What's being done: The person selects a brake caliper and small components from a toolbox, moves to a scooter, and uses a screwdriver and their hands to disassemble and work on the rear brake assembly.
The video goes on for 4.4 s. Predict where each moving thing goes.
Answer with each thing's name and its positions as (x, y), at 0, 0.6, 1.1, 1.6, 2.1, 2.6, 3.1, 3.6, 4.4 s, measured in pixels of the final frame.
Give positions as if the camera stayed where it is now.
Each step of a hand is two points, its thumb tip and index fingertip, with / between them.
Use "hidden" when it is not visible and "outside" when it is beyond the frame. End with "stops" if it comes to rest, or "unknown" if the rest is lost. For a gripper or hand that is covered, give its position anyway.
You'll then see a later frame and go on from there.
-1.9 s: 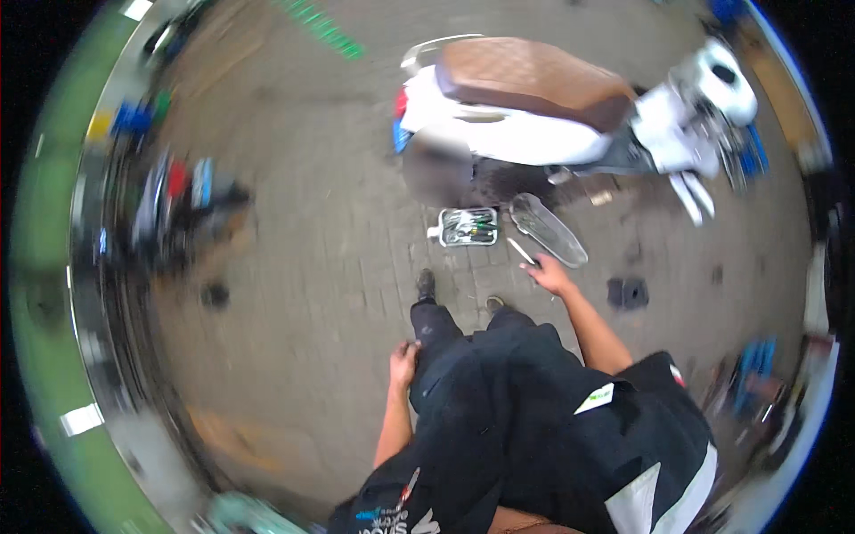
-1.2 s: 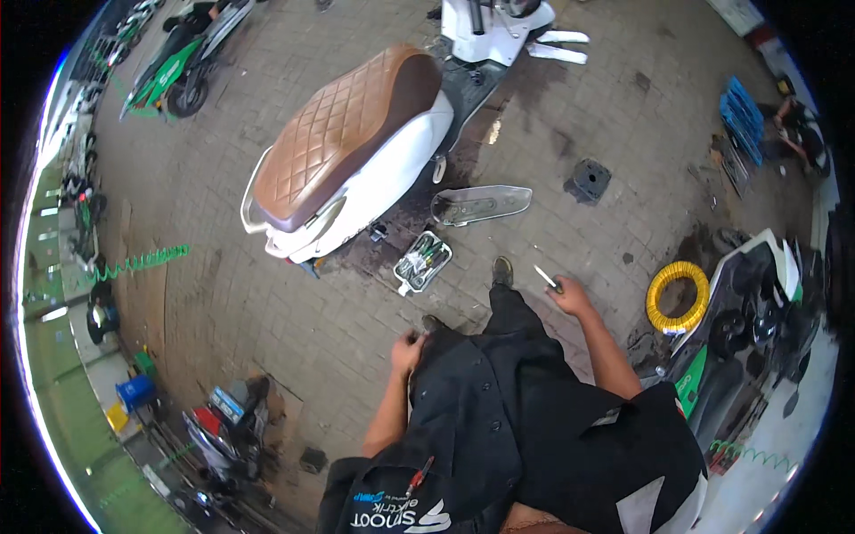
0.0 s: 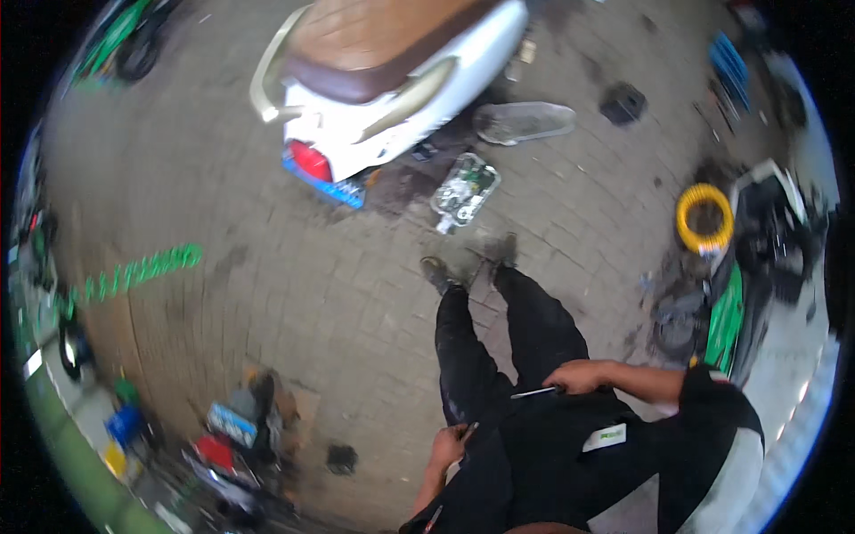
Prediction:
flat screwdriver with yellow-grey handle: (548, 390) (449, 252) (464, 190) (475, 140) (492, 128) (453, 163) (459, 153) (533, 116) (515, 125)
small dark brake pads: (466, 433) (417, 264) (450, 174) (446, 176) (424, 188) (438, 167) (445, 163) (426, 181) hidden
left hand: (472, 424)/(467, 430) (412, 261)/(422, 266) (448, 178)/(455, 176) (443, 184)/(448, 174) (430, 194)/(427, 177) (447, 175)/(440, 157) (453, 170)/(444, 156) (434, 181)/(429, 174) (388, 144)/(399, 134)
right hand: (563, 399)/(549, 390) (452, 264)/(452, 255) (498, 148)/(497, 141) (478, 149)/(475, 140) (494, 140)/(493, 130) (449, 176)/(447, 166) (459, 167)/(460, 157) (522, 125)/(526, 119) (514, 132)/(514, 119)

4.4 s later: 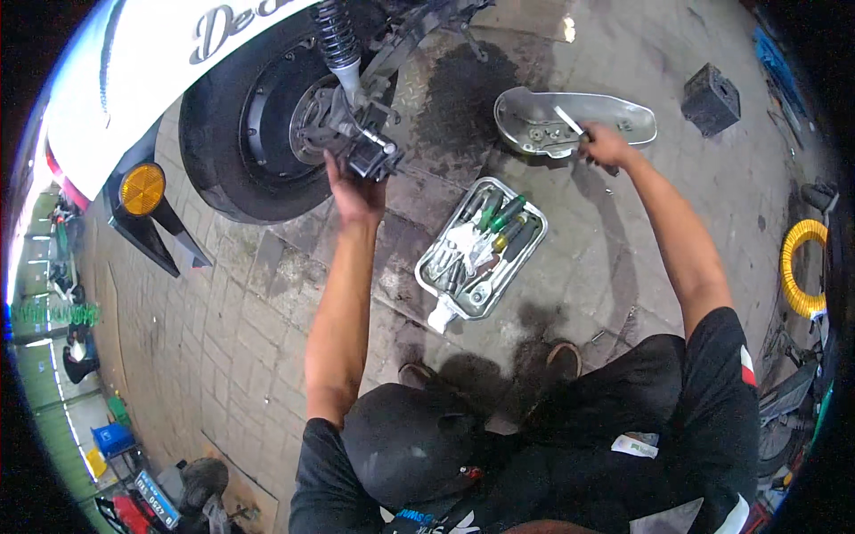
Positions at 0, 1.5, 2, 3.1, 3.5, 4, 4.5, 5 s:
flat screwdriver with yellow-grey handle: (581, 132) (451, 148) (455, 145) (463, 168) (467, 156) (474, 156) (472, 170) (497, 167)
dark metal brake caliper: (370, 155) (367, 116) (386, 96) (403, 114) (421, 100) (414, 100) (411, 97) (416, 92)
left hand: (330, 154)/(360, 137) (333, 110)/(366, 62) (344, 78)/(388, 46) (377, 101)/(397, 72) (397, 82)/(415, 74) (410, 78)/(403, 70) (401, 72)/(409, 68) (400, 70)/(410, 65)
right hand: (581, 143)/(577, 123) (449, 167)/(445, 149) (448, 134)/(454, 153) (448, 146)/(452, 188) (462, 138)/(467, 177) (464, 133)/(470, 173) (471, 146)/(468, 190) (490, 143)/(498, 190)

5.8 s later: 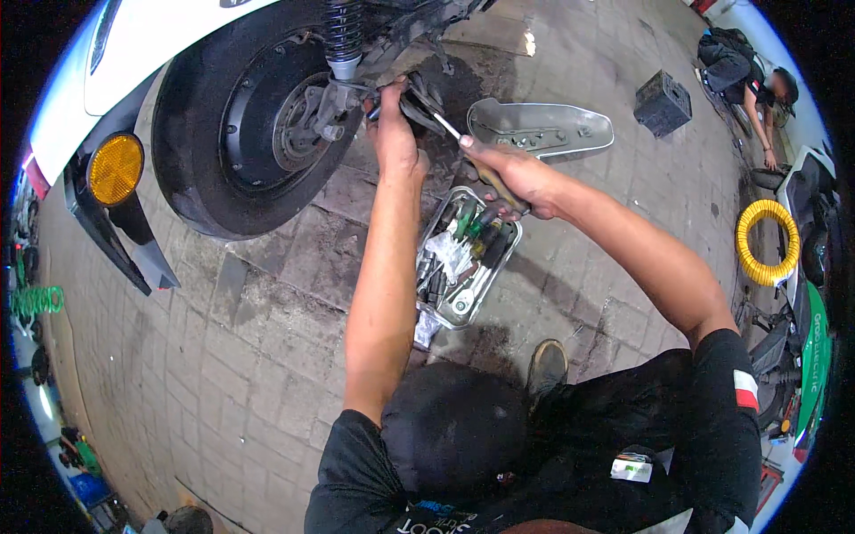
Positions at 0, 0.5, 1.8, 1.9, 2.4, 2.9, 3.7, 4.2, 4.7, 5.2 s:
flat screwdriver with yellow-grey handle: (474, 159) (479, 156) (465, 162) (461, 169) (460, 159) (447, 186) (456, 183) (454, 182) (447, 178) (466, 187)
dark metal brake caliper: (414, 104) (411, 107) (396, 143) (396, 142) (416, 116) (412, 127) (401, 142) (398, 144) (390, 148) (408, 139)
left hand: (390, 81)/(398, 77) (403, 96)/(402, 93) (379, 135)/(384, 118) (373, 133)/(386, 116) (398, 104)/(402, 98) (395, 112)/(401, 110) (387, 127)/(396, 129) (379, 133)/(388, 131) (374, 132)/(388, 130) (383, 122)/(397, 117)
right hand: (463, 138)/(476, 181) (463, 139)/(481, 180) (505, 197)/(501, 187) (500, 201)/(495, 187) (453, 158)/(460, 188) (437, 207)/(448, 215) (469, 212)/(480, 210) (472, 213)/(482, 208) (474, 207)/(483, 201) (454, 216)/(474, 221)

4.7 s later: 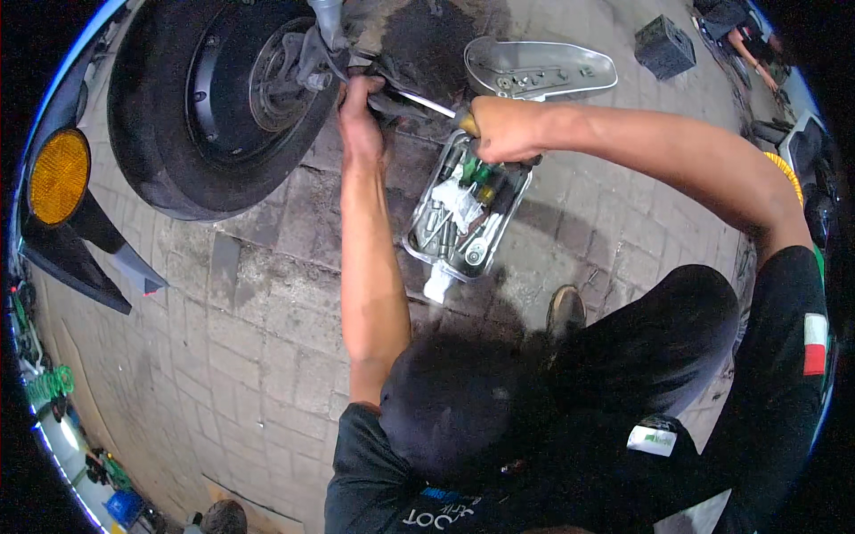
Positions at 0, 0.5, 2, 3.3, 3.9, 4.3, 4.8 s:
flat screwdriver with yellow-grey handle: (461, 119) (486, 127) (502, 295) hidden hidden hidden hidden
dark metal brake caliper: (387, 91) (409, 80) (347, 113) (364, 118) (390, 90) (397, 83) (405, 76)
silver L-shaped hex key: hidden hidden hidden hidden (532, 153) (476, 37) (460, 40)
green-handled screwdriver: (482, 172) (482, 172) (491, 157) (545, 209) stops
left hand: (368, 75)/(384, 72) (378, 63)/(394, 57) (352, 101)/(341, 101) (341, 107)/(355, 104) (353, 81)/(375, 70) (354, 73)/(386, 55) (373, 66)/(395, 56)
right hand: (488, 149)/(497, 142) (469, 160)/(490, 165) (484, 199)/(469, 180) (494, 176)/(478, 170) (559, 156)/(522, 149) (488, 44)/(487, 49) (441, 37)/(449, 49)

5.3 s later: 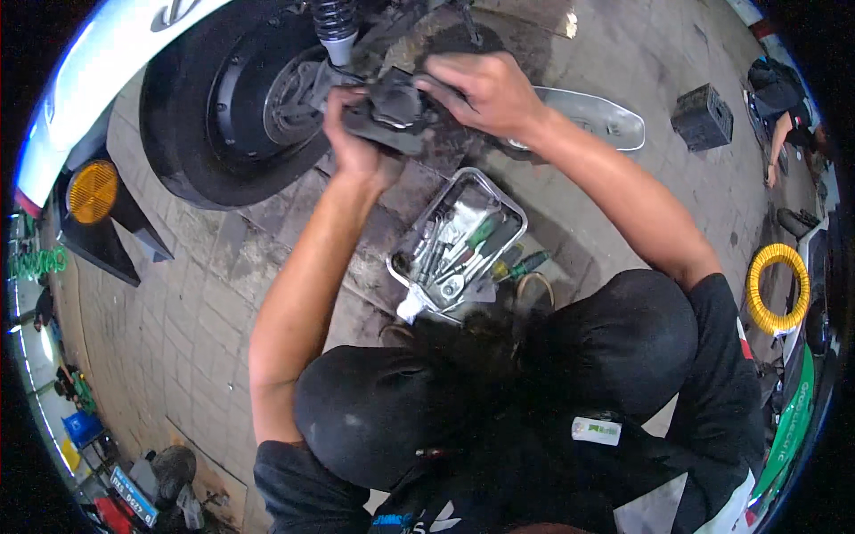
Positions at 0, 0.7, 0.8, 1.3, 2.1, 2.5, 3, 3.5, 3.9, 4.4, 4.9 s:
dark metal brake caliper: (391, 112) (378, 144) (390, 139) (384, 144) (388, 145) (381, 147) (387, 141) (381, 144) (375, 144) (372, 145) (394, 136)
silver L-shaped hex key: (438, 85) (417, 141) (435, 140) (424, 138) (440, 115) (424, 97) (427, 132) (441, 131) (491, 181) (487, 167) (432, 113)
left hand: (343, 89)/(394, 80) (366, 118)/(380, 123) (373, 115)/(385, 120) (373, 126)/(383, 126) (370, 128)/(378, 129) (368, 129)/(376, 130) (370, 127)/(379, 129) (362, 127)/(377, 127) (351, 124)/(383, 108) (344, 124)/(386, 108) (361, 121)/(385, 109)
right hand: (418, 85)/(422, 72) (452, 161)/(424, 154) (468, 176)/(443, 155) (464, 158)/(434, 132) (472, 161)/(434, 134) (462, 156)/(434, 134) (418, 147)/(426, 133) (451, 139)/(457, 132) (497, 198)/(499, 193) (486, 178)/(491, 158) (437, 123)/(428, 106)

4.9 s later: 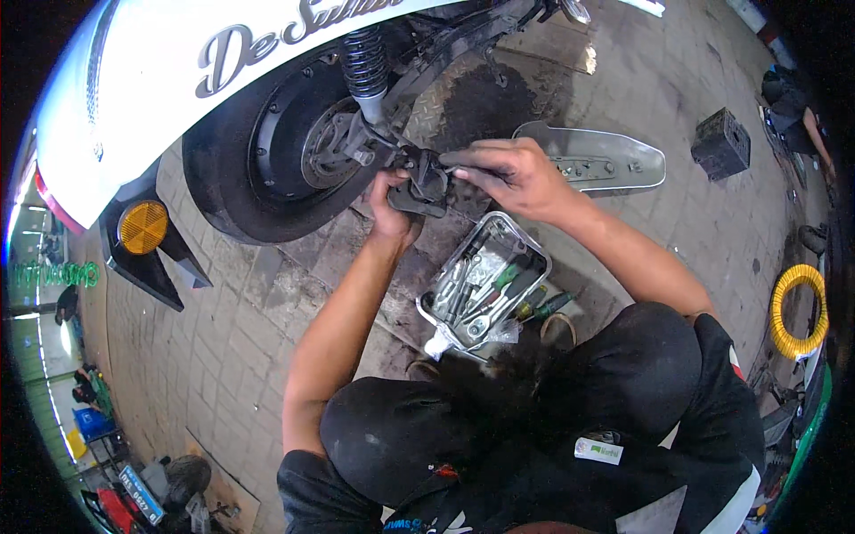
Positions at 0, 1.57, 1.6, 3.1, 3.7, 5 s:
dark metal brake caliper: (422, 186) (394, 198) (391, 201) (417, 190) (415, 190) (409, 192)
silver L-shaped hex key: (456, 168) (425, 168) (424, 166) (456, 188) (453, 188) (450, 181)
left hand: (391, 171)/(413, 159) (366, 167)/(393, 168) (363, 172)/(387, 173) (402, 180)/(405, 172) (399, 177)/(404, 169) (389, 181)/(398, 179)
right hand: (460, 178)/(452, 161) (431, 171)/(436, 132) (433, 167)/(436, 122) (485, 229)/(462, 194) (489, 224)/(465, 189) (463, 198)/(463, 171)

